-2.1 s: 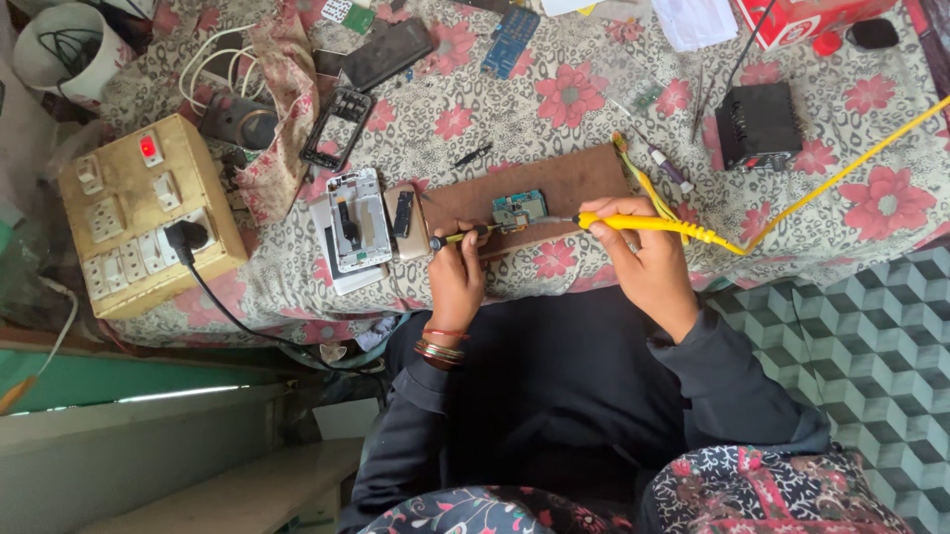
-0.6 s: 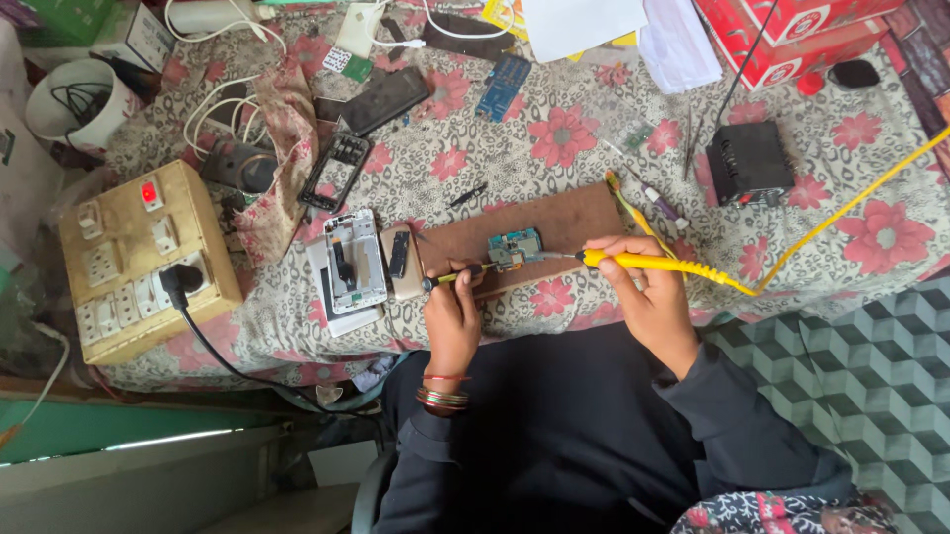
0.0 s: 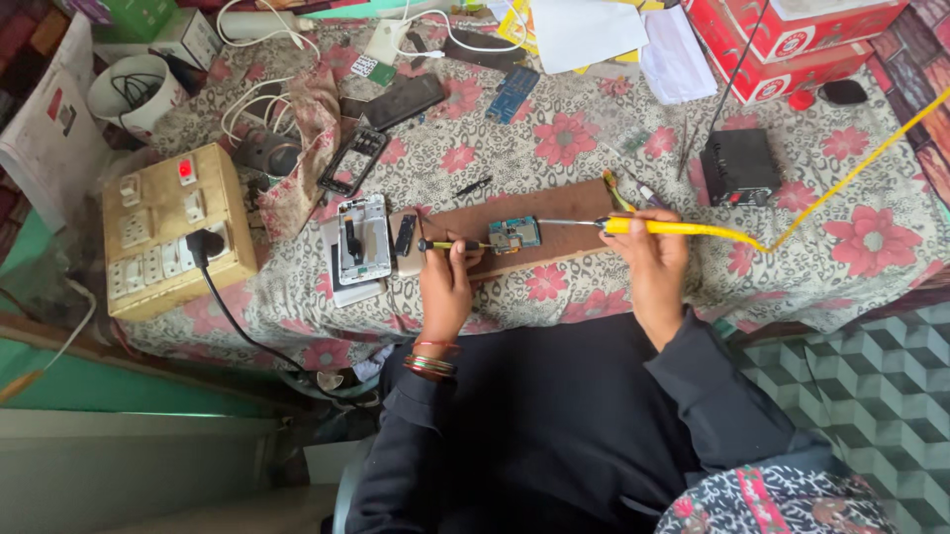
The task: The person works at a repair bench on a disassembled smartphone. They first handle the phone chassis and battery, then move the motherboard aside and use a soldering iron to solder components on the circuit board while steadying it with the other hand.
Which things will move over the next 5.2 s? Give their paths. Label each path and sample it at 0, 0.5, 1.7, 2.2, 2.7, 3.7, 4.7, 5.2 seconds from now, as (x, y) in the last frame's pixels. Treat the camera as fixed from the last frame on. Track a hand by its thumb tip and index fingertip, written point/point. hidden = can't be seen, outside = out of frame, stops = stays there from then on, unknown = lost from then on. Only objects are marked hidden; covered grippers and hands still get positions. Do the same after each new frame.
yellow soldering iron: (650, 227) (623, 223) (619, 226) (619, 226) (625, 229) (629, 225) (637, 217) (633, 218)
small black and yellow-green screwdriver: (447, 245) (451, 243) (464, 275) (466, 281) stops
left hand: (461, 247)/(458, 255) (459, 242)/(456, 243) (472, 279)/(473, 263) (475, 283)/(475, 266) stops
right hand: (637, 223)/(638, 214) (595, 224)/(598, 212) (599, 225)/(602, 217) (598, 226)/(602, 219) (609, 227)/(614, 222) (613, 224)/(617, 219) (621, 215)/(626, 208) (618, 215)/(621, 209)

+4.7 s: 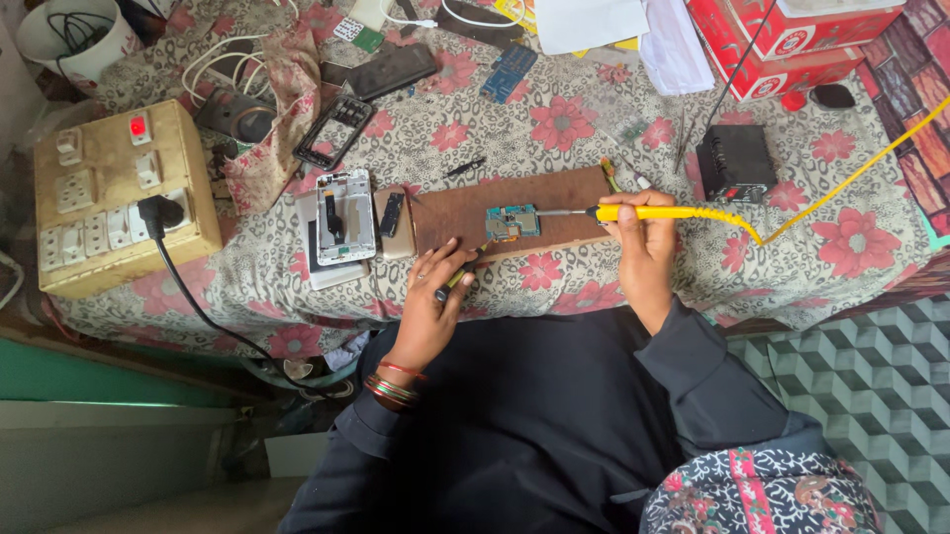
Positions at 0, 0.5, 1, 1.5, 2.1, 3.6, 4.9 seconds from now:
yellow soldering iron: (643, 212) (640, 212) (643, 206) (630, 207) (634, 205) (620, 213) (595, 221)
right hand: (626, 209)/(631, 202) (624, 208)/(627, 202) (624, 205)/(628, 198) (607, 205)/(613, 198) (613, 202)/(618, 196) (597, 212)/(602, 203) (571, 224)/(576, 214)

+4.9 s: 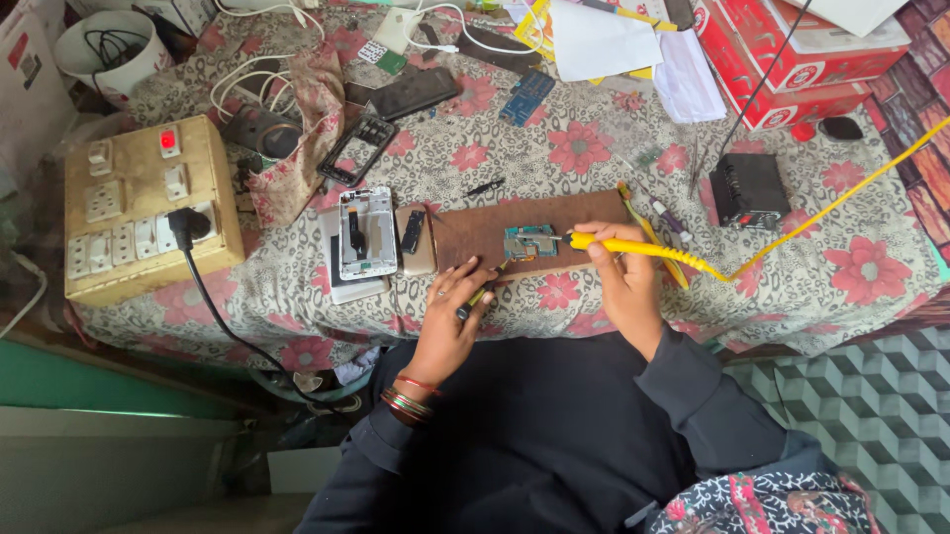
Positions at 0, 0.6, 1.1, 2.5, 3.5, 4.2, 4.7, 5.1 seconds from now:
yellow soldering iron: (617, 246) (600, 253) (610, 249) (613, 253) (605, 264) (610, 261) (604, 266) (612, 261)
right hand: (593, 248)/(598, 238) (575, 258)/(578, 246) (586, 253)/(589, 242) (589, 254)/(592, 244) (576, 266)/(580, 255) (584, 264)/(586, 253) (577, 270)/(581, 258) (586, 266)/(587, 255)

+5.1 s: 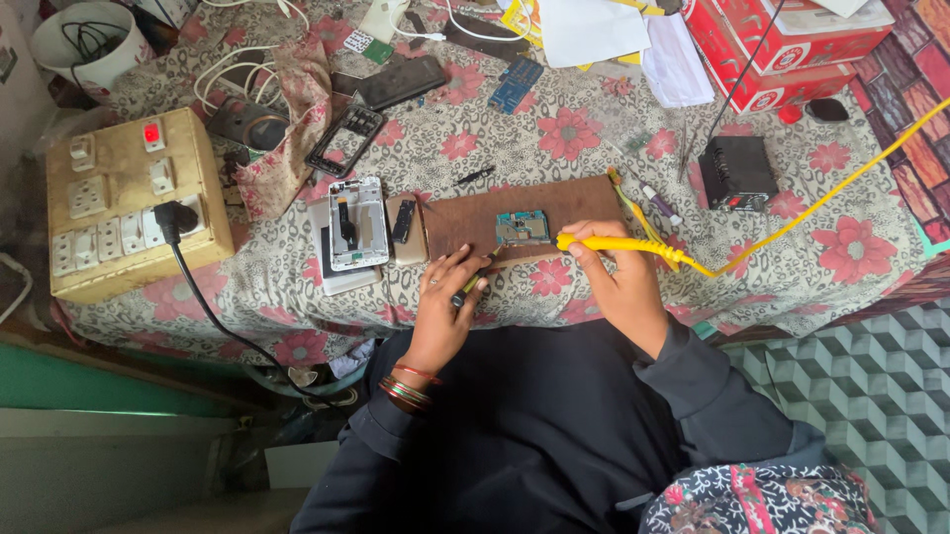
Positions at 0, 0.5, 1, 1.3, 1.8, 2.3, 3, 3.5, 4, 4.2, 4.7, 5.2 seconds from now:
yellow soldering iron: (603, 243) (615, 237) (609, 237) (611, 238) (607, 239) (624, 233) (624, 230) (639, 228) (634, 230) stops
right hand: (577, 248)/(578, 237) (588, 240)/(589, 229) (583, 242)/(584, 231) (586, 242)/(588, 231) (582, 244)/(583, 231) (593, 236)/(596, 224) (595, 235)/(598, 224) (610, 232)/(613, 221) (605, 235)/(608, 224) stops

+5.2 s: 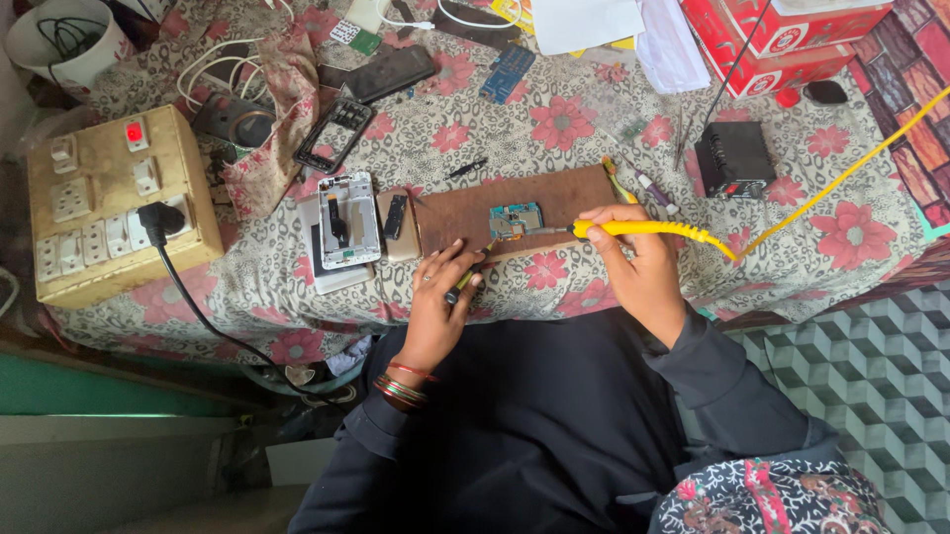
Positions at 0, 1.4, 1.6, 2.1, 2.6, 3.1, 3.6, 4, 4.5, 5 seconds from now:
yellow soldering iron: (623, 227) (622, 226) (616, 230) (622, 221) (609, 211) (599, 180) (645, 179) (632, 182) stops
right hand: (595, 233)/(598, 220) (596, 228)/(599, 218) (591, 232)/(592, 221) (593, 222)/(598, 214) (581, 214)/(584, 204) (568, 188)/(574, 181) (625, 176)/(630, 169) (610, 179)/(616, 171) (603, 181)/(610, 175) (600, 181)/(608, 176)

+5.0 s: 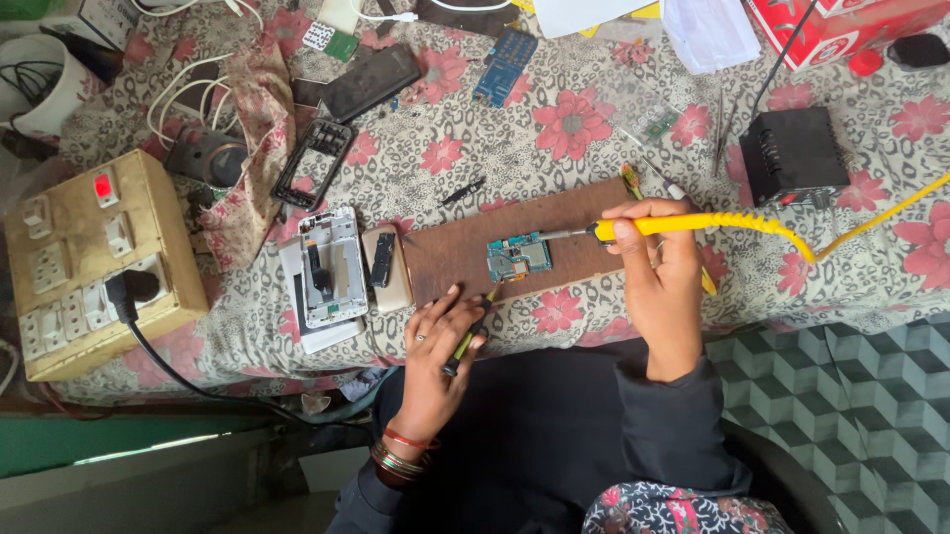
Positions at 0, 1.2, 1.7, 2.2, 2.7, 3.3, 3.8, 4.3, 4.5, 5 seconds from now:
yellow soldering iron: (655, 225) (644, 234) (623, 244) (605, 253) (598, 256) (596, 259) (596, 259) (594, 259) (592, 259) (605, 271)
right hand: (621, 223)/(631, 214) (605, 233)/(614, 225) (580, 246)/(586, 236) (563, 254)/(569, 243) (557, 255)/(564, 245) (554, 258)/(559, 248) (553, 258)/(561, 248) (551, 259)/(558, 249) (549, 257)/(554, 247) (559, 274)/(560, 264)

